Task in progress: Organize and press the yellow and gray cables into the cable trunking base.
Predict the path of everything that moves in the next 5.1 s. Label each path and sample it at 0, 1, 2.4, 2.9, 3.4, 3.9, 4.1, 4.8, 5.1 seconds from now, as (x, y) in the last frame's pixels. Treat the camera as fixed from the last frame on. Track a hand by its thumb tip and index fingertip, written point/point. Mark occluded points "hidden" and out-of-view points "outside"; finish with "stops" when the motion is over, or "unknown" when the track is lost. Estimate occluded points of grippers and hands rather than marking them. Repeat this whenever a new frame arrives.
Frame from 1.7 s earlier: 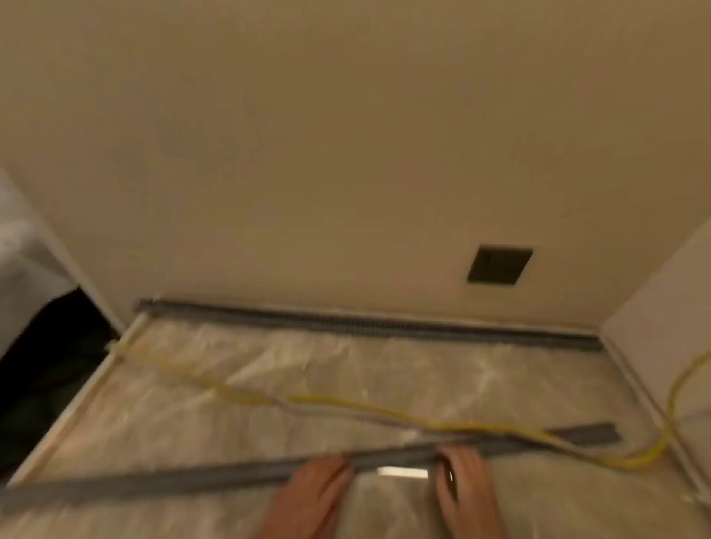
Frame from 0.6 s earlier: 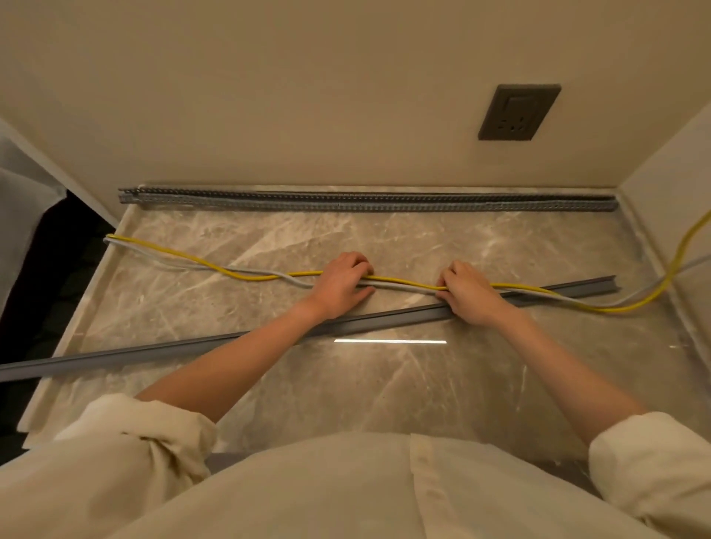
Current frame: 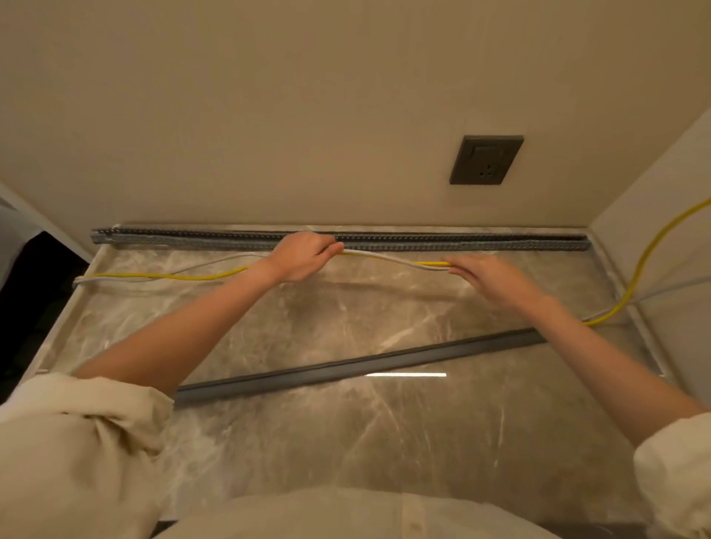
yellow and gray cables: (378, 256) (376, 235) (369, 241) (369, 242) (376, 242) (375, 242) (381, 242) stops
left hand: (341, 244)/(323, 260) (351, 242)/(350, 235) (444, 249)/(447, 236) (475, 240)/(475, 236) (494, 234)/(487, 239) (504, 235)/(499, 243) (506, 242)/(498, 243) (504, 238)/(497, 240) (497, 243)/(497, 241)
right hand: (449, 270)/(442, 258) (431, 233)/(429, 236) (514, 252)/(518, 254) (527, 249)/(529, 246) (544, 236)/(546, 238) (558, 242)/(557, 241) (583, 244)/(581, 235) (575, 225)/(581, 239) (581, 229)/(574, 240)

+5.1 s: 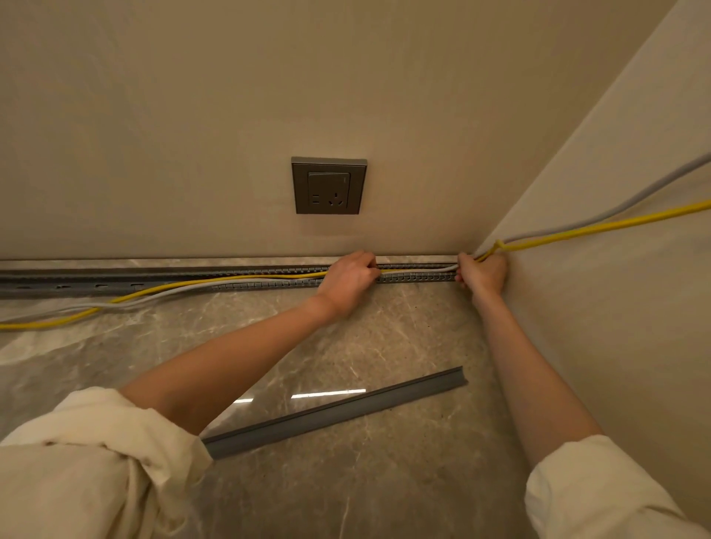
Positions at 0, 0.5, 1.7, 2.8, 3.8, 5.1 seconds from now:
yellow and gray cables: (228, 280) (226, 278) (201, 287) (151, 291) (148, 278) (158, 274)
left hand: (370, 277)/(372, 272) (367, 274)/(366, 273) (190, 321)/(205, 295) outside outside outside
right hand: (462, 258)/(455, 270) (476, 257)/(480, 260) (321, 314)/(327, 296) (91, 311)/(92, 302) (106, 287)/(88, 273) (121, 271)/(131, 263)

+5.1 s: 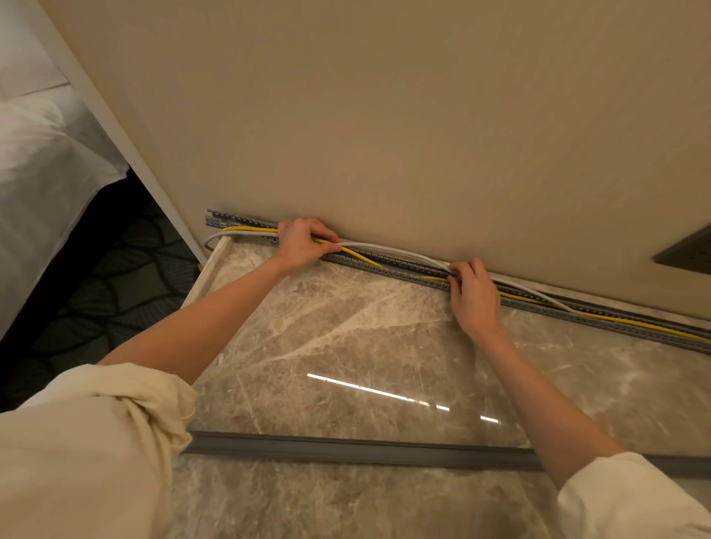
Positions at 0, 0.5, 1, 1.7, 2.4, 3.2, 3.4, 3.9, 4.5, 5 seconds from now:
yellow and gray cables: (502, 288) (503, 296) (501, 295) (498, 292) (468, 287) (463, 288) stops
left hand: (343, 246)/(340, 241) (341, 247)/(341, 244) (329, 251)/(351, 248) (278, 235)/(276, 232) (232, 241)/(217, 238) (217, 241)/(220, 241) (208, 229)/(205, 231) (186, 207)/(201, 208) (190, 213)/(203, 210) (208, 212)/(216, 215)
right hand: (453, 274)/(455, 268) (448, 287)/(451, 284) (428, 289)/(424, 270) (385, 266)/(397, 262) (288, 236)/(293, 230) (291, 234)/(295, 235) (293, 235)/(296, 237) (302, 241)/(298, 236) (312, 251)/(296, 238) (308, 249)/(296, 237)

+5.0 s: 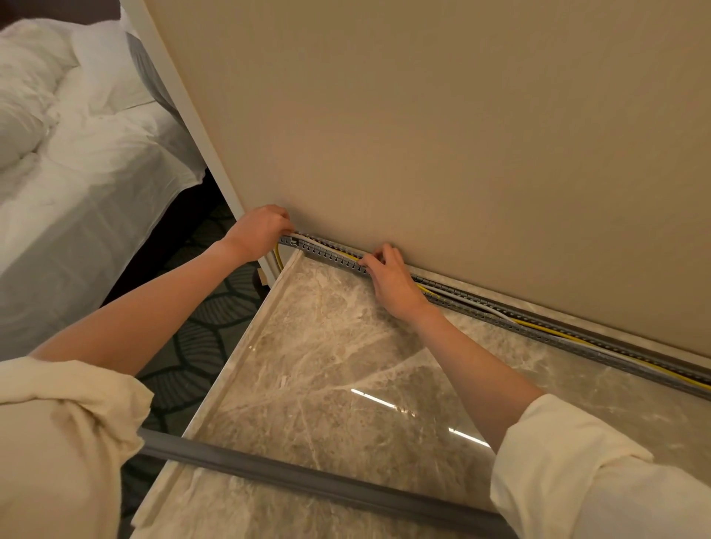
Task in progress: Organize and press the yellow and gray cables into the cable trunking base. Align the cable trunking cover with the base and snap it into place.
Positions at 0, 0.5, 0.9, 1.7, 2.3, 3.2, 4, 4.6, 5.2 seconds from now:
smooth gray trunking cover: (444, 515) (444, 515) (444, 515) (444, 515) (492, 511) (563, 415) (585, 335) (573, 328) (597, 338)
left hand: (282, 231)/(289, 234) (287, 228)/(286, 234) (301, 242)/(301, 239) (545, 477)/(545, 450) outside/(639, 537) outside/(650, 450) outside/(679, 347) (676, 369)/(655, 343) outside
right hand: (375, 275)/(363, 261) (374, 274)/(362, 262) (392, 286)/(371, 260) outside outside outside outside outside outside

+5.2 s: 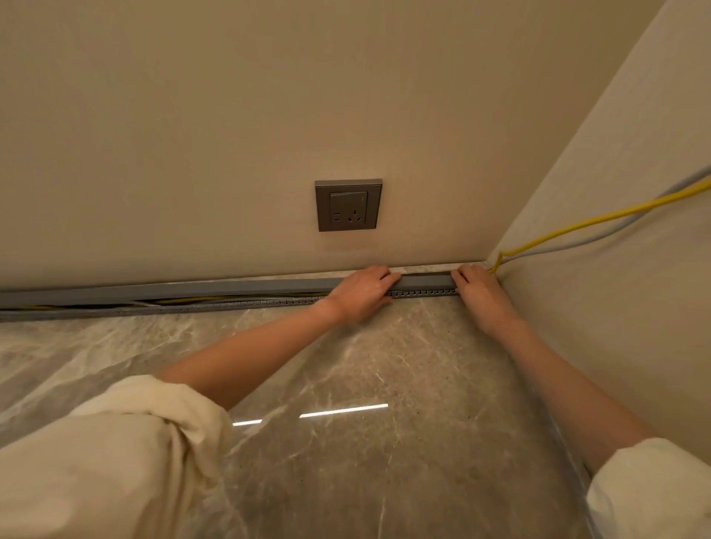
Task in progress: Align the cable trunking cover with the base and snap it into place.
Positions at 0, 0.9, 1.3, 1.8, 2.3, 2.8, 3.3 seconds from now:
yellow and gray cables: (206, 300) (239, 294) (239, 299) (244, 302) (251, 299) (241, 297) (244, 302)
smooth gray trunking cover: (206, 290) (223, 284) (222, 277) (227, 277) (233, 274) (226, 276) (229, 279)
slotted gray trunking base: (206, 307) (222, 299) (222, 297) (228, 297) stops
left hand: (392, 298)/(396, 273) (407, 279)/(409, 257) (426, 264)/(419, 252) (445, 260)/(437, 248) (442, 249)/(433, 252) (430, 262)/(432, 246) (407, 281)/(417, 254)
right hand: (466, 290)/(457, 269) (497, 264)/(485, 272) (507, 252)/(502, 257) (527, 233)/(503, 249) (528, 227)/(500, 235) (525, 222)/(507, 245) (520, 226)/(503, 250)

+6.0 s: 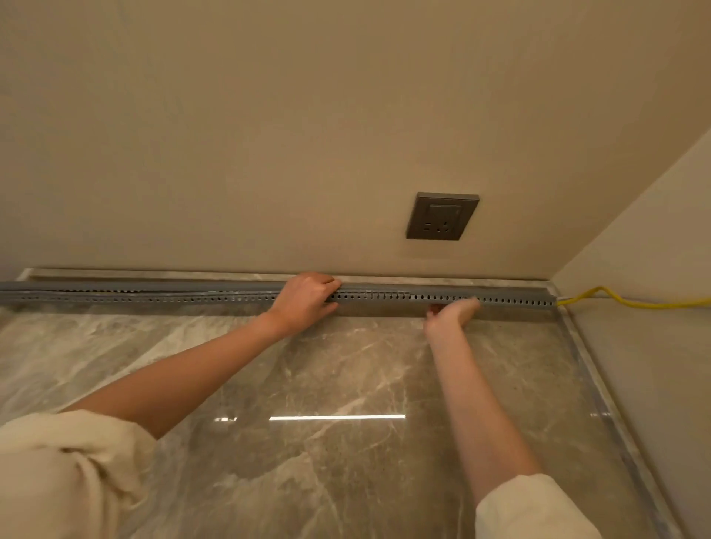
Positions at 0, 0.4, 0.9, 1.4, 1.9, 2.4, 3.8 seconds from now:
yellow and gray cables: (583, 297) (558, 307) (209, 308) (89, 302) hidden hidden hidden
smooth gray trunking cover: (300, 288) (288, 293) (269, 304) (220, 302) (203, 300) (206, 304) (215, 303)
slotted gray trunking base: (272, 297) (271, 306) (266, 317) (227, 315) (221, 315) (222, 313) (47, 300)
left hand: (337, 299)/(334, 284) (337, 318)/(335, 291) (170, 317)/(167, 288) (58, 307)/(56, 281) (20, 299)/(28, 282) (17, 295)/(23, 286) (16, 303)/(12, 279)
right hand: (467, 295)/(460, 305) (397, 299)/(419, 310) (286, 296)/(324, 281) (109, 298)/(123, 282) (61, 292)/(85, 286) (54, 301)/(75, 287) (68, 296)/(62, 289)

